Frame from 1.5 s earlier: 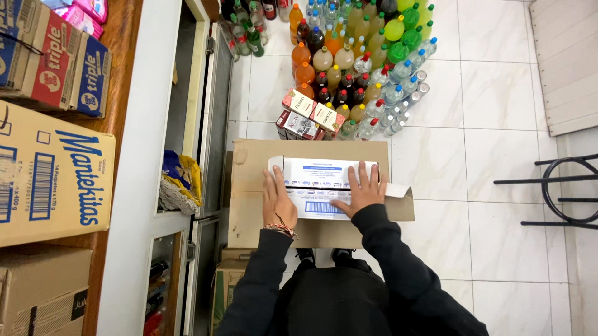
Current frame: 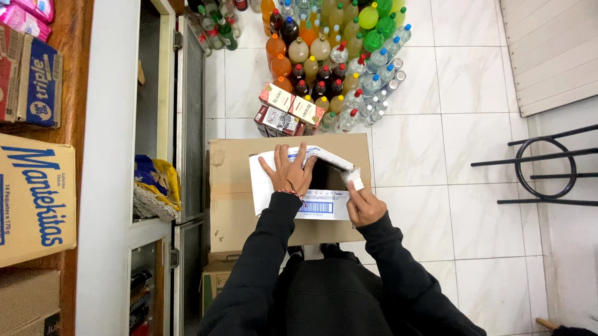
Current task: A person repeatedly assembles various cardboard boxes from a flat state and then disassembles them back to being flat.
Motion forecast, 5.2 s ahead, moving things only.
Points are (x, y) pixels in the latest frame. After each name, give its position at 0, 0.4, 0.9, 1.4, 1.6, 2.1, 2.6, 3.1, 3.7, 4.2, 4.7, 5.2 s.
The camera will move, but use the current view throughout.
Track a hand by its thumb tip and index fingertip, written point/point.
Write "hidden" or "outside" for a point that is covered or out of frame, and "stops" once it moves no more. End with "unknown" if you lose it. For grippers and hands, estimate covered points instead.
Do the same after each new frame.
left hand: (315, 158)/(304, 145) (310, 181)/(301, 162) (280, 180)/(275, 170) (279, 186)/(286, 162) (275, 188)/(257, 157) (268, 190)/(252, 177) (226, 184)/(243, 183) (276, 223)/(243, 185) (269, 202)/(250, 215) (307, 197)/(286, 169) (321, 170)/(293, 157) (322, 174)/(295, 162)
right hand: (353, 198)/(347, 186) (306, 201)/(310, 186) (300, 189)/(315, 200) (290, 201)/(298, 186) (312, 192)/(327, 168) (354, 157)/(353, 169) (397, 166)/(366, 170) (346, 184)/(358, 173) (341, 185)/(339, 177) (338, 187)/(339, 164) (345, 192)/(345, 176) (320, 197)/(325, 181)

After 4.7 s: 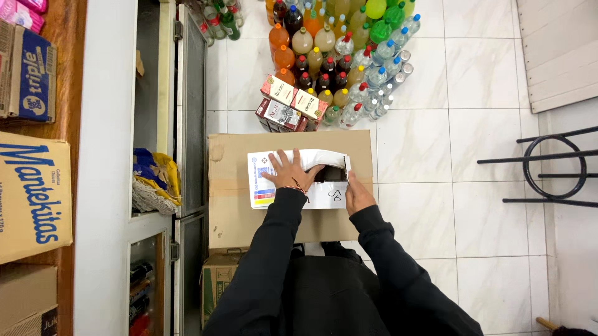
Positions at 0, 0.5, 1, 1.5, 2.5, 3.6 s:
white Escolar alfajor cardboard box: (301, 179) (306, 180) (313, 186) (311, 185) (311, 166) outside
left hand: (324, 164)/(296, 149) (325, 168)/(297, 155) (281, 198)/(286, 185) (288, 181)/(288, 169) (227, 189)/(236, 176) outside
right hand: (349, 186)/(349, 170) (323, 191)/(328, 174) (299, 211)/(303, 190) (304, 220)/(312, 211) (385, 144)/(356, 147) (82, 325)/outside

